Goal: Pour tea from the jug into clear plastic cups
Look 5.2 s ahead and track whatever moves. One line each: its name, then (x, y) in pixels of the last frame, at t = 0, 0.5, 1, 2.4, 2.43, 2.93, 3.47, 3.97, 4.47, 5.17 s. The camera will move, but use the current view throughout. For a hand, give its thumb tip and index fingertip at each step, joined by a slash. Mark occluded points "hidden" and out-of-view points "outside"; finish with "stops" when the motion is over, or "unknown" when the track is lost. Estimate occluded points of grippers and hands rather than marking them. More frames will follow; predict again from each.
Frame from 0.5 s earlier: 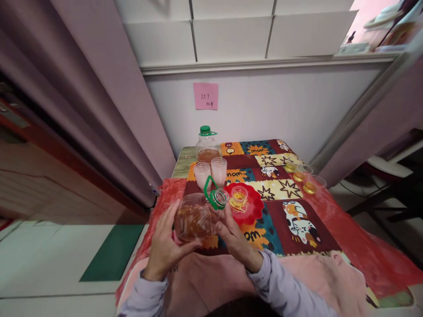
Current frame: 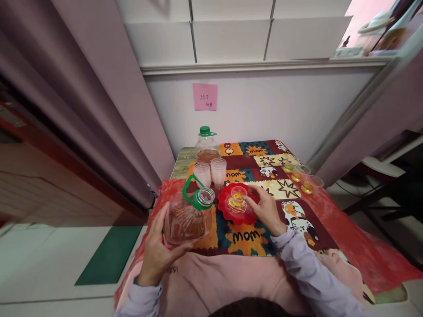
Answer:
clear plastic cup: (238, 197) (237, 198) (238, 197) (238, 197) (238, 197) (280, 189) (324, 196) (321, 197) (324, 200) (324, 200)
left hand: (191, 239)/(166, 204) (193, 241)/(169, 206) (194, 242)/(170, 207) (193, 241)/(169, 206) (193, 241)/(169, 205) (191, 232)/(169, 201) (190, 230)/(170, 200) (188, 231)/(166, 201) (191, 234)/(168, 203) (192, 241)/(168, 205)
right hand: (244, 195)/(246, 187) (237, 191)/(240, 181) (237, 203)/(240, 185) (235, 199)/(239, 187) (235, 199)/(239, 187) (275, 189)/(283, 183) (317, 193)/(331, 190) (314, 194)/(328, 191) (317, 187)/(342, 184) (219, 172)/(218, 166)

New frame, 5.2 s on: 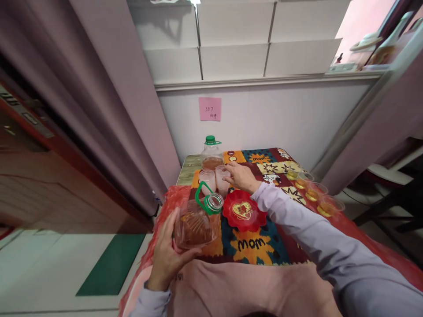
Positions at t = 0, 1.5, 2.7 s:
clear plastic cup: (223, 175) (245, 206) (247, 208)
right hand: (224, 178)/(223, 173) (246, 207)/(247, 211) (245, 208)/(250, 193)

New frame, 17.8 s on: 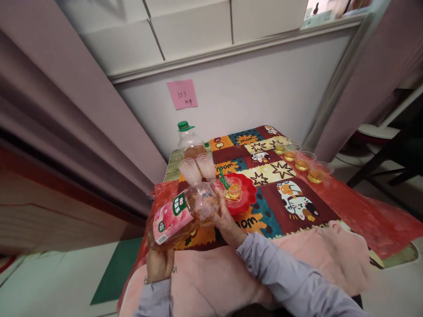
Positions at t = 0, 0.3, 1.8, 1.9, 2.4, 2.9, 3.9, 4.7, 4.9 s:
clear tea jug with pink label and green handle: (185, 214) (186, 215) (177, 215) (178, 215) (178, 214) (180, 215) (171, 217) (174, 213) (175, 212)
clear plastic cup: (233, 188) (233, 188) (233, 190) (233, 190) (233, 191) (234, 192) (247, 186) (336, 186) (337, 186)
right hand: (206, 212)/(215, 186) (202, 219)/(213, 185) (231, 191)/(237, 177) (230, 191)/(236, 178) (232, 190)/(236, 178) (232, 191)/(235, 180) (242, 186)/(248, 175) (327, 184)/(344, 177) (326, 184)/(343, 177)

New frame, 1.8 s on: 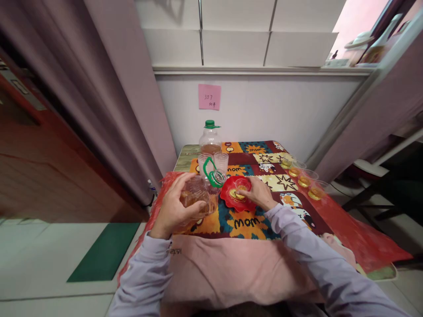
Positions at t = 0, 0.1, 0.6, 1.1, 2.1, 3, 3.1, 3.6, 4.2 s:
clear plastic cup: (241, 189) (242, 189) (242, 190) (242, 191) (260, 185) (334, 202) stops
left hand: (204, 200)/(196, 176) (203, 200)/(195, 176) (206, 200)/(199, 177) (206, 200)/(199, 177) (201, 194)/(193, 172) (197, 190)/(191, 171) (197, 190)/(191, 171) (202, 193)/(193, 172) (197, 194)/(189, 173)
right hand: (238, 190)/(245, 179) (237, 190)/(244, 180) (239, 190)/(244, 180) (239, 190)/(243, 182) (252, 186)/(259, 178) (326, 201)/(341, 198) (325, 201)/(339, 198) (315, 185)/(327, 173) (222, 162)/(220, 159)

